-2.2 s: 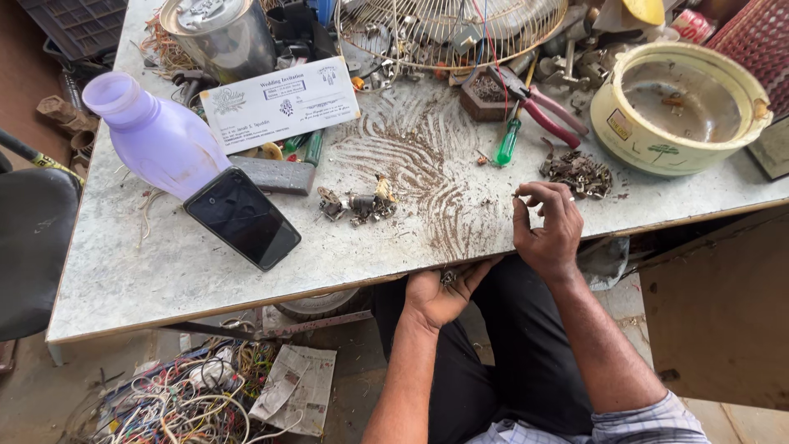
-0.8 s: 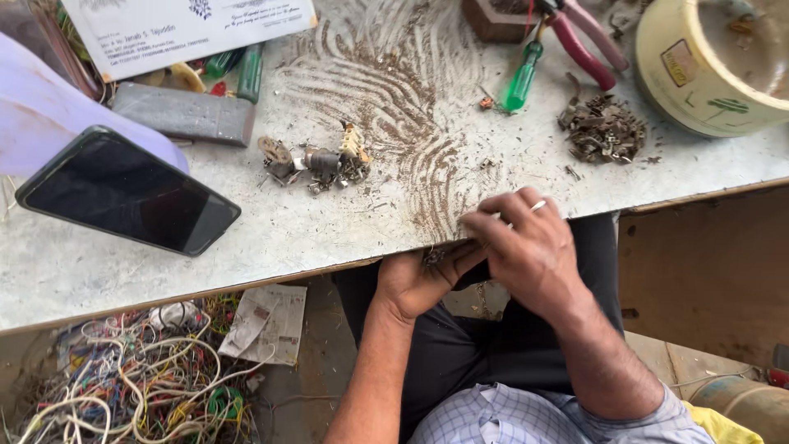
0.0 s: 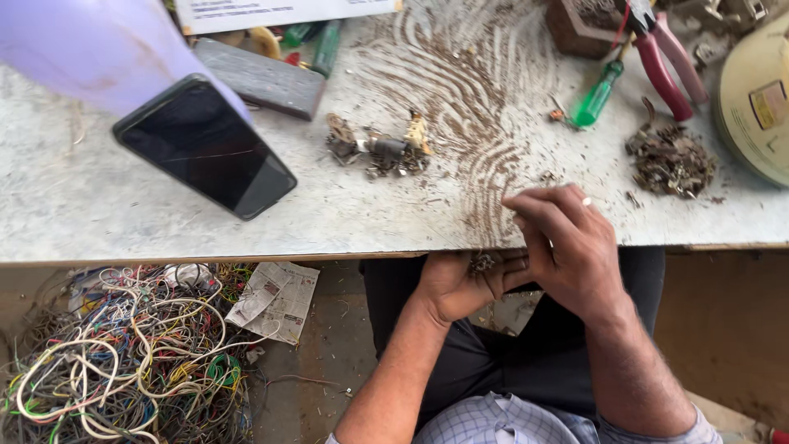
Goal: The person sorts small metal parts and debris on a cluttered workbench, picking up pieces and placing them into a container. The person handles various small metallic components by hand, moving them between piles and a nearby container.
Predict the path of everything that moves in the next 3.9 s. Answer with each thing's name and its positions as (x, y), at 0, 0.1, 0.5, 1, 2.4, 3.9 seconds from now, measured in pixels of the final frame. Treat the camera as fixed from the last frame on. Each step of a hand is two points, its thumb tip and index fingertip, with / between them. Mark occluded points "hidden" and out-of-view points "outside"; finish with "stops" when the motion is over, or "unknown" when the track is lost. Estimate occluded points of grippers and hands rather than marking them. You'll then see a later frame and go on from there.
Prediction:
cream terminal block: (417, 131) (417, 131) (417, 131) (417, 131) (476, 178) (513, 160)
right hand: (521, 216)/(509, 202) (502, 198)/(491, 185) (464, 187)/(458, 174) (553, 188)/(559, 172) (477, 188)/(476, 170) (516, 171)/(503, 134)

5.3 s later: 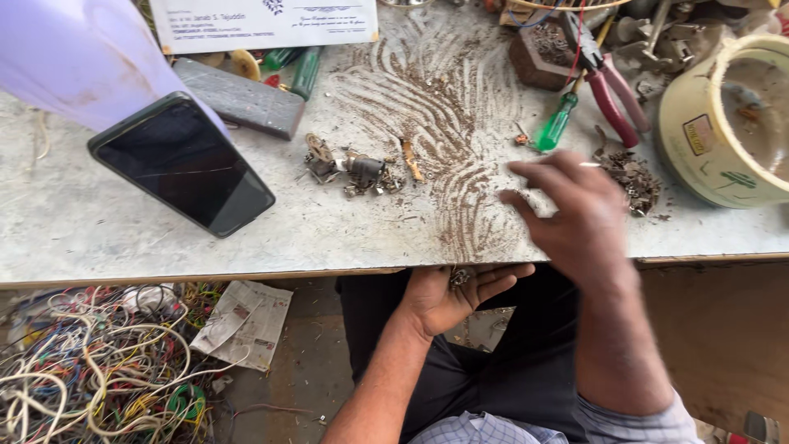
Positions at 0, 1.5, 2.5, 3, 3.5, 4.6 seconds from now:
black cylindrical part: (365, 168) (365, 168) (365, 168) (365, 168) (365, 168) (387, 164)
left hand: (454, 226)/(502, 234) (454, 234)/(498, 234) (446, 247)/(488, 248) (460, 239)/(486, 236) (500, 264)/(524, 268) (467, 225)/(505, 231)
right hand: (498, 197)/(512, 168) (496, 277)/(484, 254) unknown

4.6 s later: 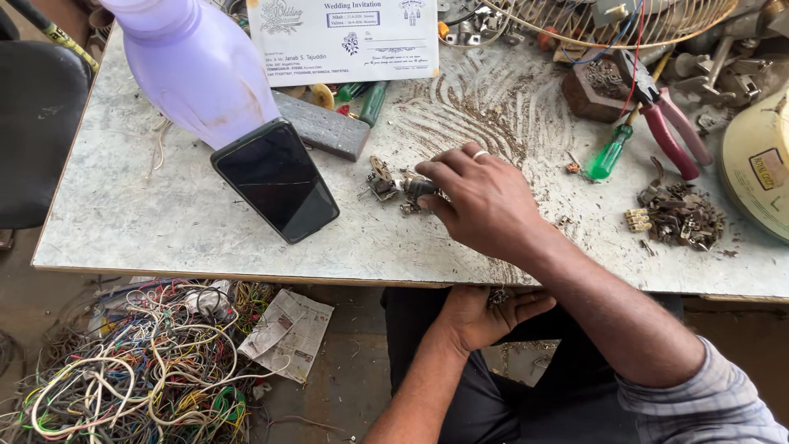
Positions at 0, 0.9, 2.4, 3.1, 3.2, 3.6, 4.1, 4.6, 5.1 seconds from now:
black cylindrical part: (422, 189) (447, 154) (430, 143) stops
right hand: (426, 200)/(424, 169) (461, 158)/(453, 148) (604, 245)/(608, 236) (539, 224)/(537, 213) (517, 214)/(508, 205) (482, 192)/(476, 191) (475, 183)/(472, 183) (465, 210)/(449, 202) (463, 217)/(449, 213)

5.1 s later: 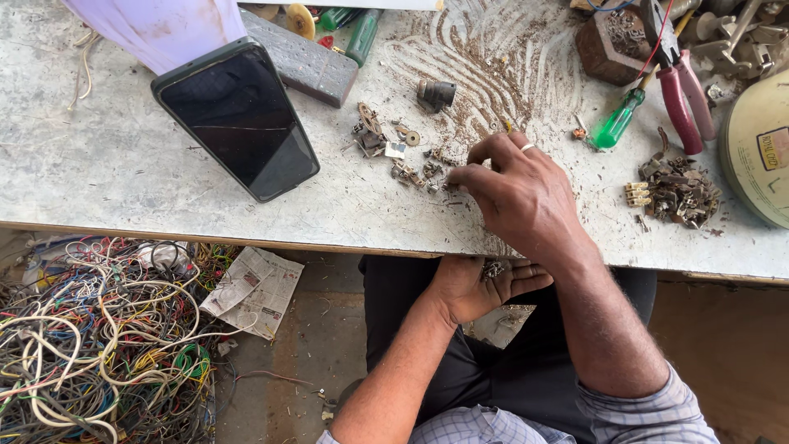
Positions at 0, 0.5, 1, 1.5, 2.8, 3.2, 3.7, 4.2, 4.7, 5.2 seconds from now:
small brass contact piece: (451, 186) (559, 195) stops
right hand: (471, 186)/(455, 180) (558, 182)/(560, 174) (582, 193)/(581, 180) (575, 192)/(572, 183) (692, 202)/(702, 190) (675, 189)/(690, 181) (576, 198)/(574, 187) (727, 238)/(737, 241) outside outside

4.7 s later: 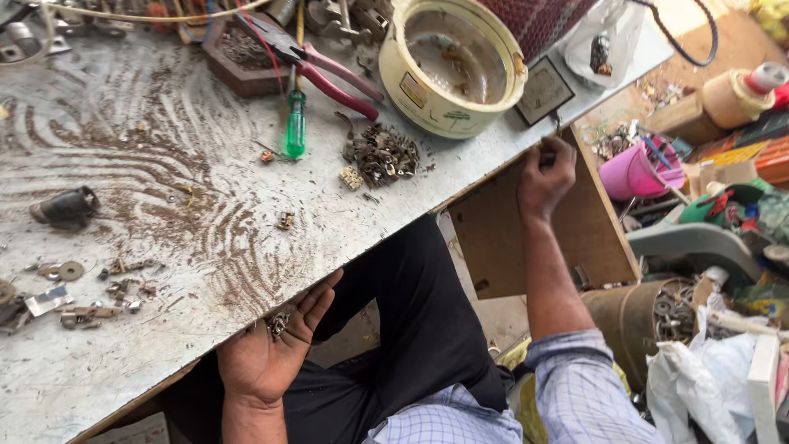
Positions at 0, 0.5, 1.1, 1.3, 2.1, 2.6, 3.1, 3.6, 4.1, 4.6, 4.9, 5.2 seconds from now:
handful of small metal bits: (277, 324) (286, 318) (288, 319) (289, 317) (286, 319) (288, 315) stops
left hand: (235, 284)/(292, 255) (243, 284)/(300, 253) (239, 282)/(302, 251) (241, 282)/(303, 250) (240, 280)/(304, 252) (243, 277)/(303, 249) (246, 274)/(302, 249) (251, 273)/(309, 253) (249, 272)/(309, 250) (251, 273)/(303, 252) (254, 274)/(298, 256) (244, 276)/(304, 250)
right hand: (532, 142)/(544, 133) (546, 106)/(545, 101) (487, 146)/(485, 144) (427, 154)/(428, 152) (329, 201)/(317, 196) (308, 237)/(274, 231) (255, 241)/(236, 233) (180, 119)/(129, 123) (187, 135)/(145, 135) (245, 237)/(207, 257) (253, 272)/(226, 273) (281, 230)/(251, 233)

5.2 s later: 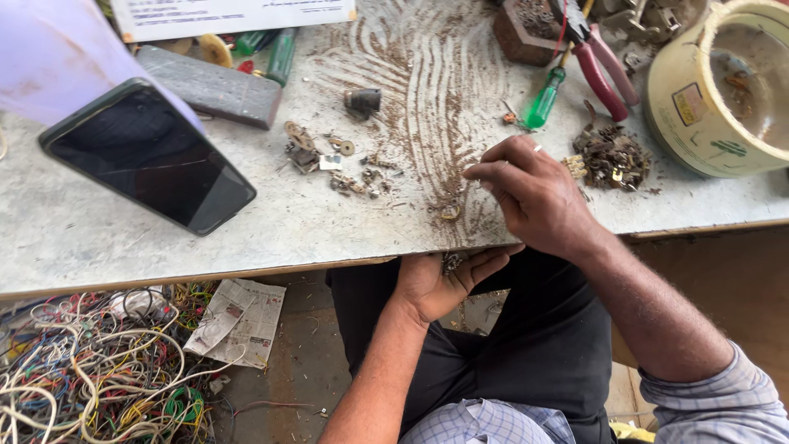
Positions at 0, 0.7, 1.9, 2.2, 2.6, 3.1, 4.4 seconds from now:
left hand: (432, 208)/(488, 211) (436, 213)/(482, 216) (427, 220)/(458, 221) (426, 220)/(459, 218) (433, 217)/(463, 216) (437, 215)/(478, 222) (430, 214)/(465, 213)
right hand: (493, 183)/(472, 174) (488, 188)/(452, 160) (466, 262)/(436, 228) (462, 274)/(440, 260) (456, 206)/(426, 194) (408, 163)/(391, 161) (461, 230)/(410, 212)

